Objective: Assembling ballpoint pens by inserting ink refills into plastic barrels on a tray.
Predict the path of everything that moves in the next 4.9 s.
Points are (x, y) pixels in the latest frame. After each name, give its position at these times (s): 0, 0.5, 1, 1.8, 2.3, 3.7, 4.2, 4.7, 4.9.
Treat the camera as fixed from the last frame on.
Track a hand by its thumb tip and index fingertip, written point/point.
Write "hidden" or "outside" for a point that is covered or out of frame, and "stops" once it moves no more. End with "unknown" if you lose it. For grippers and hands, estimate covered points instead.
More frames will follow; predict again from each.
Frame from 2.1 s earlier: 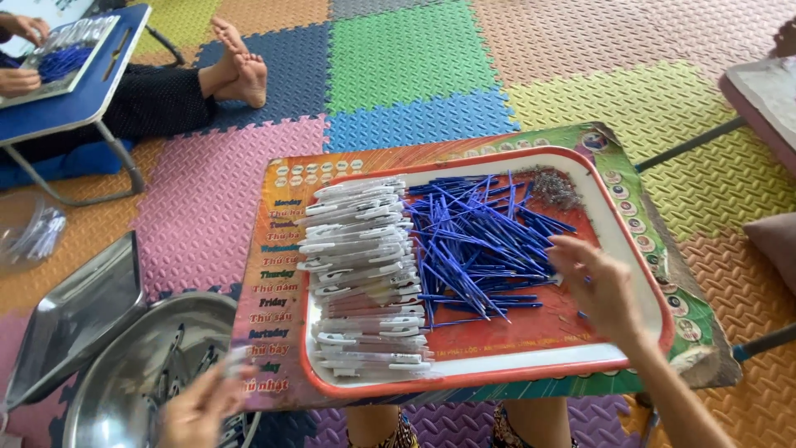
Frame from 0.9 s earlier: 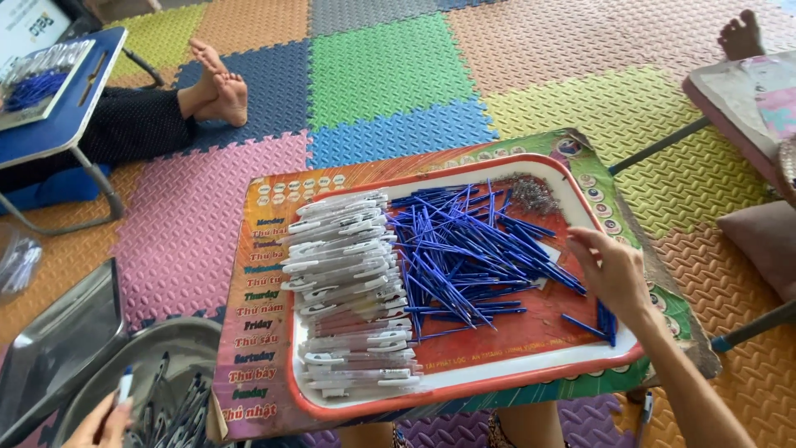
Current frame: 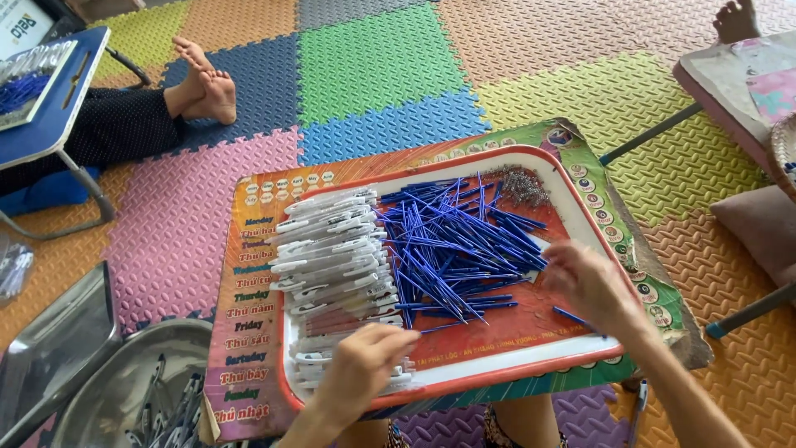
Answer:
blue ink refill: hidden (472, 299) (512, 286) (491, 316) (499, 294) hidden hidden hidden hidden
blue pen plunger: (572, 317) (572, 317) (572, 317) (572, 317) (572, 317) (535, 310) (506, 290) (459, 331) (465, 322)
left hand: (409, 353)/(416, 335) (442, 332)/(444, 317) (448, 341)/(450, 323) (436, 339)/(426, 306) (368, 300)/(369, 287) (434, 340)/(438, 306) (440, 342)/(449, 312) (446, 346)/(445, 334) (444, 342)/(445, 327)
right hand: (552, 270)/(544, 256) (467, 310)/(464, 290) (491, 315)/(488, 309) (467, 337)/(464, 328) (465, 316)/(466, 301) (534, 320)/(528, 302) (516, 291)/(514, 281) (461, 344)/(453, 330) (479, 332)/(470, 307)

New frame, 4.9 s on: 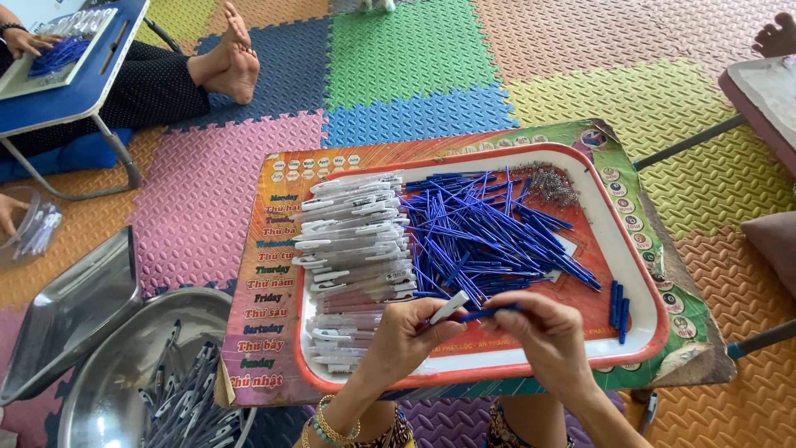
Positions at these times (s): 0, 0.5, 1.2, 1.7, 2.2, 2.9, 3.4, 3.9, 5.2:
blue pen plunger: (490, 312) (508, 299) (496, 307) hidden hidden hidden hidden hidden hidden
left hand: (463, 332)/(464, 318) (453, 338)/(460, 308) (453, 341)/(459, 317) (454, 341)/(462, 314) (432, 327)/(452, 315) (193, 377)/(148, 356) (383, 320)/(385, 294) (418, 344)/(418, 319) (448, 336)/(452, 325)
right hand: (499, 325)/(492, 299) (519, 305)/(515, 282) (497, 315)/(489, 297) (477, 328)/(479, 304) (478, 326)/(469, 295) (595, 304)/(602, 276) (583, 275)/(585, 284) (560, 208)/(573, 205) (569, 295)/(568, 273)

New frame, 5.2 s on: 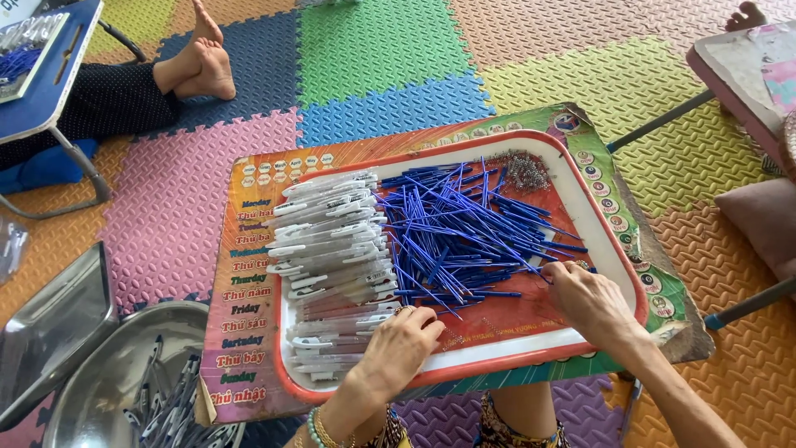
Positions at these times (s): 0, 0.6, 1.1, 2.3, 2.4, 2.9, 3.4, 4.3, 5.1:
blue ink refill: (535, 270) (534, 298) (564, 300) (473, 309) (476, 308) (471, 297) hidden hidden hidden
white pen barrel: hidden hidden hidden (391, 322) (395, 321) (414, 314) (407, 298) (443, 326) (435, 329)
blue pen plunger: hidden hidden hidden hidden hidden hidden (590, 292) (487, 321) (483, 314)
left hand: (432, 340)/(435, 329) (476, 320)/(483, 314) (483, 326)/(490, 314) (401, 327)/(398, 313) (405, 327)/(402, 314) (422, 324)/(425, 307) (414, 319)/(417, 295) (451, 340)/(461, 315) (447, 344)/(456, 318)
right hand: (551, 289)/(550, 267) (524, 317)/(525, 309) (537, 319)/(541, 303) (449, 323)/(452, 311) (452, 322)/(456, 312) (443, 319)/(440, 308) (575, 294)/(602, 287) (505, 332)/(493, 314) (494, 324)/(482, 308)

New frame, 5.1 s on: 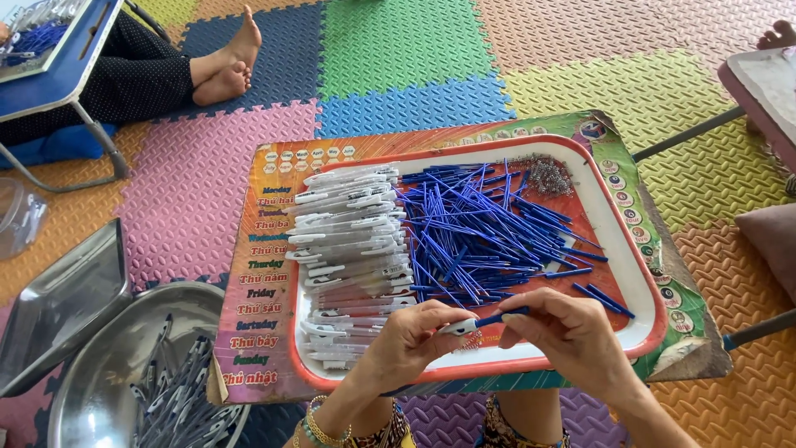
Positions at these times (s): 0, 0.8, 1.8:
white pen barrel: (453, 329) (436, 320) (441, 324)
blue pen plunger: (502, 316) (514, 304) (487, 311)
left hand: (463, 344)/(475, 318) (446, 336)/(451, 309) (450, 337)/(453, 311)
right hand: (513, 327)/(501, 310) (522, 308)/(530, 297) (482, 315)/(492, 311)

